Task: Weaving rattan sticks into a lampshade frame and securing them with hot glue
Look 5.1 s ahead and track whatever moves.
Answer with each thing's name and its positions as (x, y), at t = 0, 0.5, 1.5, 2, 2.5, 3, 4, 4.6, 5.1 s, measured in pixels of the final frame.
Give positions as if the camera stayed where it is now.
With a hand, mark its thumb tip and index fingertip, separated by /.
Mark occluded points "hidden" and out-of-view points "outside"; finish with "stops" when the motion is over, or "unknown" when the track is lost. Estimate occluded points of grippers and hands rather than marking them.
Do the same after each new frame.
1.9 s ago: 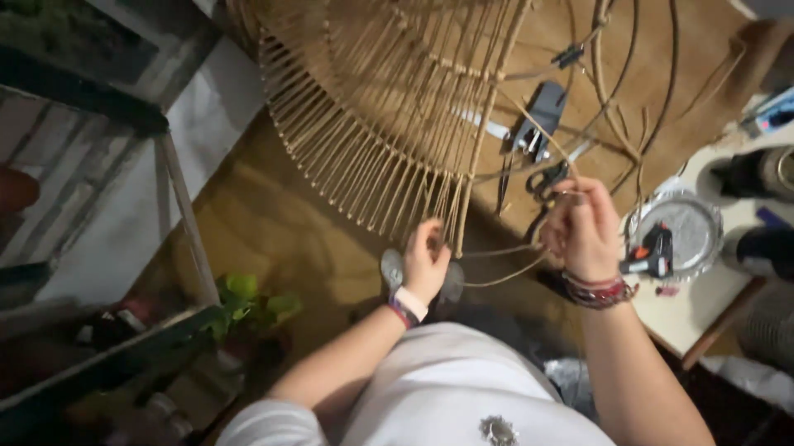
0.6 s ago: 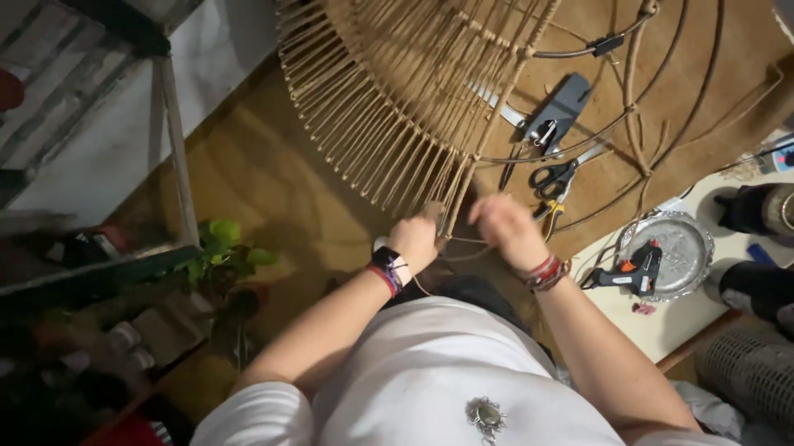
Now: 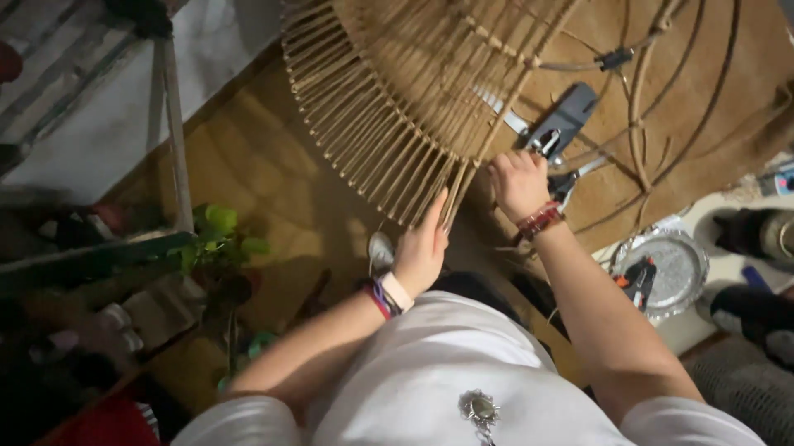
woven lampshade frame: (490, 81) (489, 65) outside outside outside outside (545, 2) (530, 32) outside
rattan strand: (494, 167) (479, 157) (503, 80) (531, 46) (530, 82) (528, 70) (503, 164) (479, 186) (479, 159)
left hand: (443, 229)/(450, 194) (441, 216)/(449, 197) (499, 79)/(506, 64) (531, 40)/(520, 43) (512, 92)/(518, 92) (518, 71)/(525, 65) (489, 195)/(484, 197) (476, 206)/(467, 165) (452, 176)/(475, 149)
right hand: (488, 168)/(497, 167) (487, 152)/(481, 151) (488, 96)/(474, 90) (516, 62)/(510, 44) (539, 67)/(534, 60) (542, 24)/(527, 35) (589, 124)/(534, 114) (515, 210)/(510, 168) (550, 175)/(530, 151)

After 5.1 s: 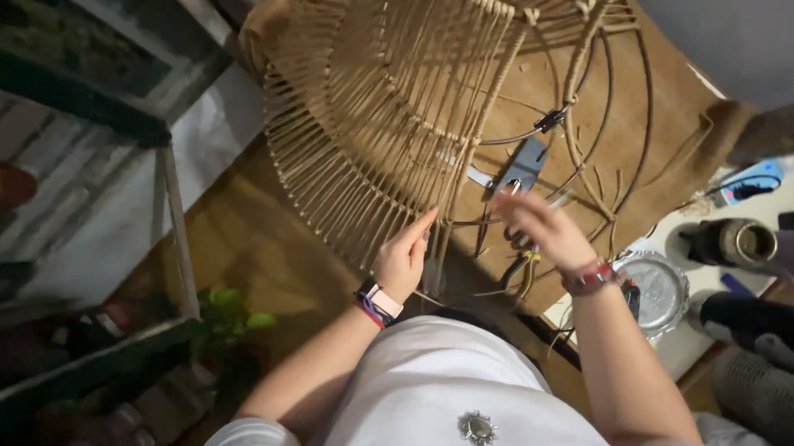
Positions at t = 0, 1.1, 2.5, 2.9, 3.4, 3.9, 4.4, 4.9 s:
woven lampshade frame: (465, 99) (478, 79) (496, 13) (496, 6) outside outside (469, 62) (474, 63)
rattan strand: (444, 217) (467, 164) (498, 15) (518, 66) (517, 63) (529, 24) (549, 65) (464, 146)
left hand: (424, 234)/(438, 209) (448, 209)/(453, 179) (539, 17)/(512, 42) outside/(522, 20) outside/(521, 24) outside/(539, 25) (446, 211)/(439, 215) (397, 208)/(389, 202)
right hand: (507, 221)/(487, 203) (481, 171)/(466, 154) (444, 81)/(445, 77) (466, 99)/(463, 93) (491, 139)/(484, 128) (508, 131)/(491, 135) (500, 114)/(476, 112) (456, 103)/(462, 106)

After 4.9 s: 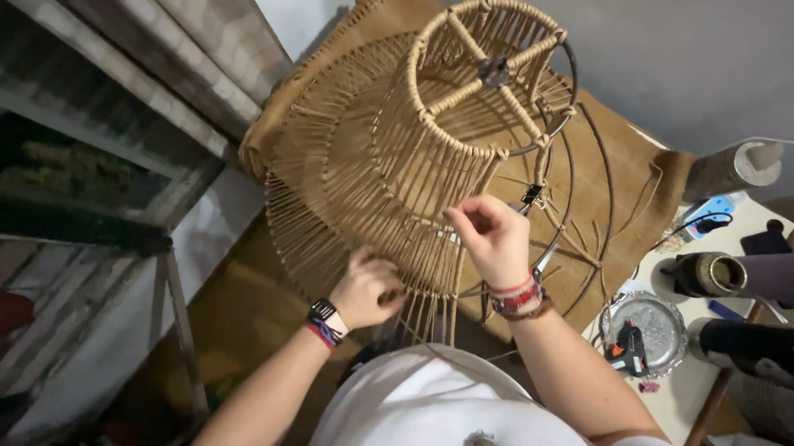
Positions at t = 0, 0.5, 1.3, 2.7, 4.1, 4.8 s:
woven lampshade frame: (453, 161) (459, 155) (471, 150) (469, 142) (458, 153) (457, 148)
rattan strand: (459, 242) (475, 215) (430, 285) (381, 116) (486, 183) (495, 160)
left hand: (405, 293)/(397, 288) (483, 167)/(471, 170) (507, 119)/(493, 125) (497, 119)/(493, 146) (450, 229)/(478, 199) (505, 172)/(497, 165)
right hand: (446, 207)/(452, 209) (478, 213)/(478, 219) (531, 160)/(528, 155) (521, 137)/(504, 141) (498, 172)/(486, 170) (501, 146)/(488, 141)

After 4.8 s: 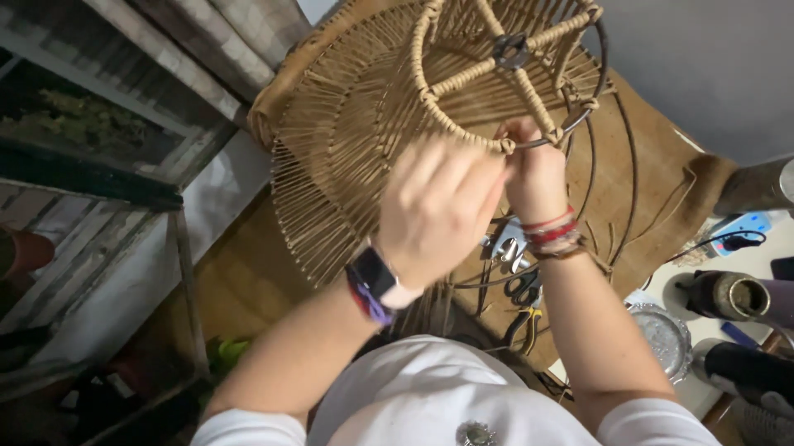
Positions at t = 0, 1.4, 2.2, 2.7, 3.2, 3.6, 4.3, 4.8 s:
woven lampshade frame: (465, 136) (469, 150) (469, 150) (468, 159) (475, 122) (484, 116) (480, 134) (483, 142)
rattan strand: (502, 155) (522, 205) (491, 230) (478, 227) (462, 194) (467, 177) (454, 182) (489, 332)
left hand: (503, 172)/(496, 163) (495, 282)/(487, 282) (496, 265)/(480, 251) (475, 240)/(476, 221) (450, 214)/(455, 206) (452, 190)/(459, 191) (449, 195)/(457, 201) (505, 208)/(504, 207)
right hand: (510, 140)/(498, 132) (600, 207)/(537, 192) (512, 295)/(505, 291) (547, 147)/(539, 151) (560, 131)/(549, 145) (563, 140)/(550, 156) (558, 227)/(541, 209) (473, 180)/(463, 154)

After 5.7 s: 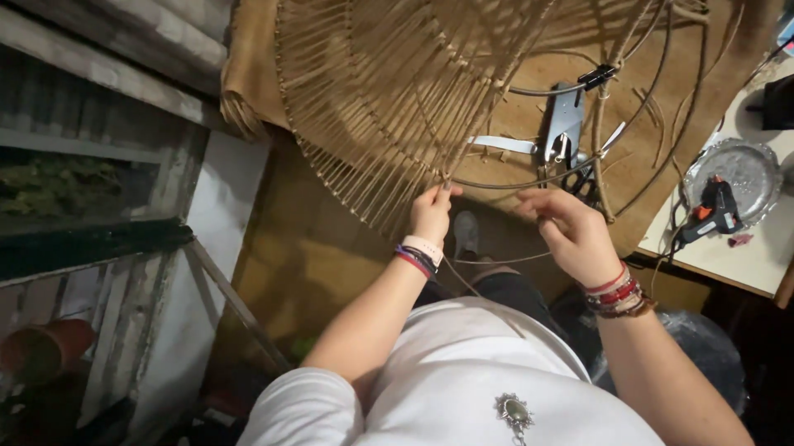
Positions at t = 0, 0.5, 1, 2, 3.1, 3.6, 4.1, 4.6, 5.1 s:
woven lampshade frame: (484, 74) (479, 83) (485, 78) (461, 127) (445, 161) (445, 166) (452, 159) (455, 155) (462, 116)
rattan strand: (465, 279) (479, 284) (496, 235) (438, 220) (431, 220) (429, 224) (432, 222) (439, 213) (435, 207)
left hand: (449, 185)/(458, 190) (447, 190)/(450, 189) (495, 197)/(488, 196) (416, 255)/(419, 251) (417, 245)/(419, 242) (417, 245)/(418, 251) (413, 256)/(421, 255) (425, 238)/(431, 232) (422, 253)/(426, 242)
right hand: (542, 222)/(518, 207) (481, 164)/(474, 161) (459, 168)/(467, 171) (463, 202)/(465, 168) (430, 233)/(427, 230) (420, 261)/(415, 256) (436, 256)/(433, 251) (424, 244)/(425, 245) (422, 244)/(423, 240)

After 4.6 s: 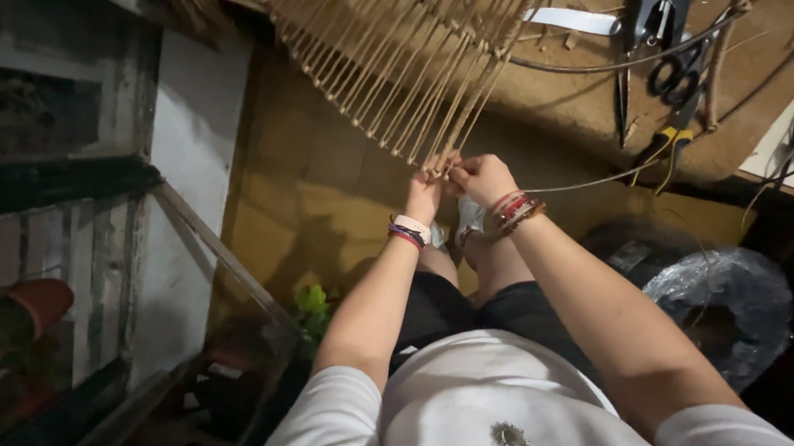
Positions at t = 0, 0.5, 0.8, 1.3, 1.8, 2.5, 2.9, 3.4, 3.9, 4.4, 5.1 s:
woven lampshade frame: (496, 43) outside outside outside outside outside outside outside outside outside outside
rattan strand: (471, 130) (471, 117) (470, 110) (490, 79) (480, 80) (494, 82) (501, 82) (497, 75) (516, 103) stops
black binder clip: outside outside outside outside outside (478, 202) (445, 187) (450, 176) (459, 176) (469, 176) (469, 176)
yellow and black pliers: (670, 142) (670, 142) (670, 142) (670, 142) (670, 142) (670, 142) (670, 142) (670, 142) (681, 135) (647, 133) outside
black-handled scissors: (682, 64) (682, 64) (682, 64) (682, 64) (682, 64) (682, 64) (682, 64) (682, 64) (682, 64) (682, 64) (683, 41)
left hand: (451, 165)/(459, 157) (455, 182)/(461, 166) (453, 163)/(468, 145) (480, 160)/(471, 159) (467, 171)/(462, 161) (482, 165)/(478, 156) (478, 170)/(476, 161) (478, 167)/(476, 158) (588, 171)/(594, 169) (656, 125)/(676, 116) (704, 63)/(691, 71)
right hand: (451, 172)/(452, 174) (449, 172)/(451, 167) (451, 177)/(452, 170) outside outside (479, 215)/(485, 196) (439, 198)/(448, 184) (439, 191)/(447, 176) (663, 164)/(709, 151) (674, 139)/(693, 121) outside

